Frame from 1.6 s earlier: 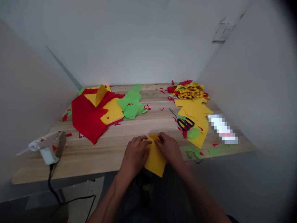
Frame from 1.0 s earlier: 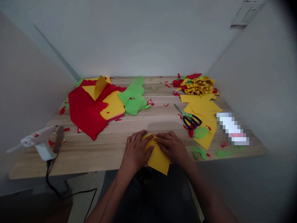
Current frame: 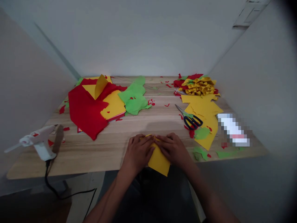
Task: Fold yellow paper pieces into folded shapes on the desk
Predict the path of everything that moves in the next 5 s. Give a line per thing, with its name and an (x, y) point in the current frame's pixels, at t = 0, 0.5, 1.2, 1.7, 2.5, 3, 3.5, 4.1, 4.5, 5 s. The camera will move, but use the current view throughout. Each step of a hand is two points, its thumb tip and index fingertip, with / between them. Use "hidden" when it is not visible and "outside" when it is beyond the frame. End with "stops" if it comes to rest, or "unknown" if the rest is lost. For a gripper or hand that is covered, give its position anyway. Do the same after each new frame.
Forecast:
yellow folded paper: (158, 157) (157, 155) (157, 155) (157, 156) (159, 155) (156, 155) (161, 141) (159, 146) stops
left hand: (153, 147)/(155, 138) (151, 146)/(154, 141) (149, 147)/(152, 136) (151, 148)/(155, 138) (150, 148)/(155, 140) (150, 148)/(154, 138) (148, 153)/(154, 147) (146, 168)/(153, 160) (142, 168)/(151, 159) (148, 158)/(158, 149)
right hand: (160, 147)/(153, 141) (159, 147)/(153, 141) (159, 148)/(152, 142) (160, 148)/(152, 141) (168, 148)/(164, 140) (160, 152)/(159, 138) (160, 167)/(156, 154) (162, 156)/(164, 158) (163, 155)/(163, 157) (163, 161)/(159, 159)

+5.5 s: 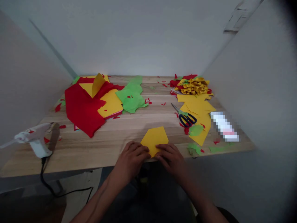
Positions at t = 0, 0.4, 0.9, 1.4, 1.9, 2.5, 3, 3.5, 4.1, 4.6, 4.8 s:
yellow folded paper: (155, 140) (152, 141) (152, 141) (152, 141) (151, 141) (152, 141) (152, 141) (153, 142) (154, 155) (154, 156) (154, 158)
left hand: (144, 156)/(150, 156) (140, 165)/(152, 158) (142, 165)/(151, 157) (144, 164)/(151, 158) (145, 165)/(152, 156) (145, 166)/(152, 156) (145, 165)/(152, 156) (136, 170)/(145, 158) (147, 152)/(151, 150) (145, 149)/(148, 146) (145, 149)/(148, 145)
right hand: (158, 156)/(156, 156) (156, 150)/(158, 151) (156, 148)/(158, 151) (156, 148)/(157, 151) (155, 149)/(158, 150) (156, 149)/(158, 146) (156, 155)/(154, 145) (166, 163)/(161, 151) (156, 135)/(156, 125) (152, 144)/(148, 142) (153, 145)/(147, 143)

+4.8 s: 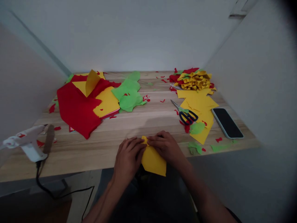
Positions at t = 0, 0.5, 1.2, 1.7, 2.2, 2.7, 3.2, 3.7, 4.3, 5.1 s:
yellow folded paper: (153, 159) (152, 159) (152, 160) (151, 159) (151, 160) (152, 156) (154, 144) (152, 173) hidden (154, 200)
left hand: (143, 149)/(146, 146) (142, 149)/(145, 144) (141, 150)/(149, 142) (141, 152)/(148, 147) (140, 152)/(150, 142) (140, 151)/(149, 141) (143, 147)/(143, 140) (139, 174)/(140, 168) unknown
right hand: (151, 145)/(146, 143) (156, 152)/(146, 145) (159, 149)/(148, 142) (156, 151)/(148, 142) (158, 151)/(147, 142) (163, 153)/(153, 141) (160, 165)/(152, 152) (156, 173)/(154, 169) unknown

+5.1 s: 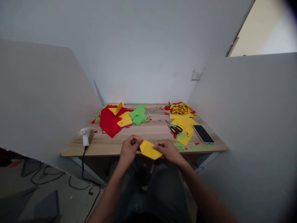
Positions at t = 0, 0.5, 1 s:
yellow folded paper: (150, 149) (144, 137) (143, 142)
left hand: (144, 139)/(142, 141) (140, 134)/(140, 135) (139, 140)/(141, 140)
right hand: (152, 146)/(152, 151) (147, 137)/(145, 132) (145, 143)/(143, 139)

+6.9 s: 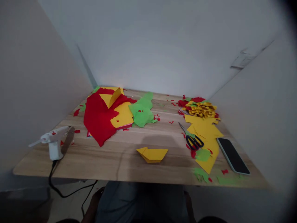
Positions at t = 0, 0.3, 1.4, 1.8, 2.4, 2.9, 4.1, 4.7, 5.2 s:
yellow folded paper: (153, 155) (153, 155) (149, 149) (148, 153) (152, 134) (150, 138) (146, 158) (147, 156) (148, 156)
left hand: (110, 193)/(112, 189) (103, 180)/(106, 179) (143, 155)/(142, 148) (145, 159)/(144, 154) (146, 140)/(141, 133) (145, 142)/(143, 137) (139, 170)/(143, 167) (138, 173)/(145, 164) (141, 172)/(145, 165)

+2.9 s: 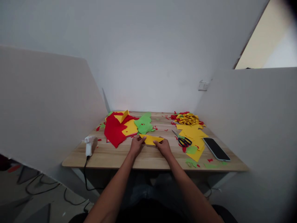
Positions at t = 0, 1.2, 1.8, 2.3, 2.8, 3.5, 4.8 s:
yellow folded paper: (151, 140) (149, 156) (151, 156) (151, 156) (151, 155) (153, 156) (154, 157)
left hand: (147, 137)/(145, 137) (144, 158)/(147, 157) (143, 161)/(149, 156) (146, 160)/(149, 157) (148, 156)/(147, 153) (148, 146)/(147, 141) (150, 146)/(149, 149)
right hand: (154, 141)/(155, 141) (151, 160)/(149, 158) (153, 152)/(153, 153) (153, 152)/(154, 152) (152, 152)/(154, 149) (149, 150)/(151, 153) (150, 150)/(154, 153)

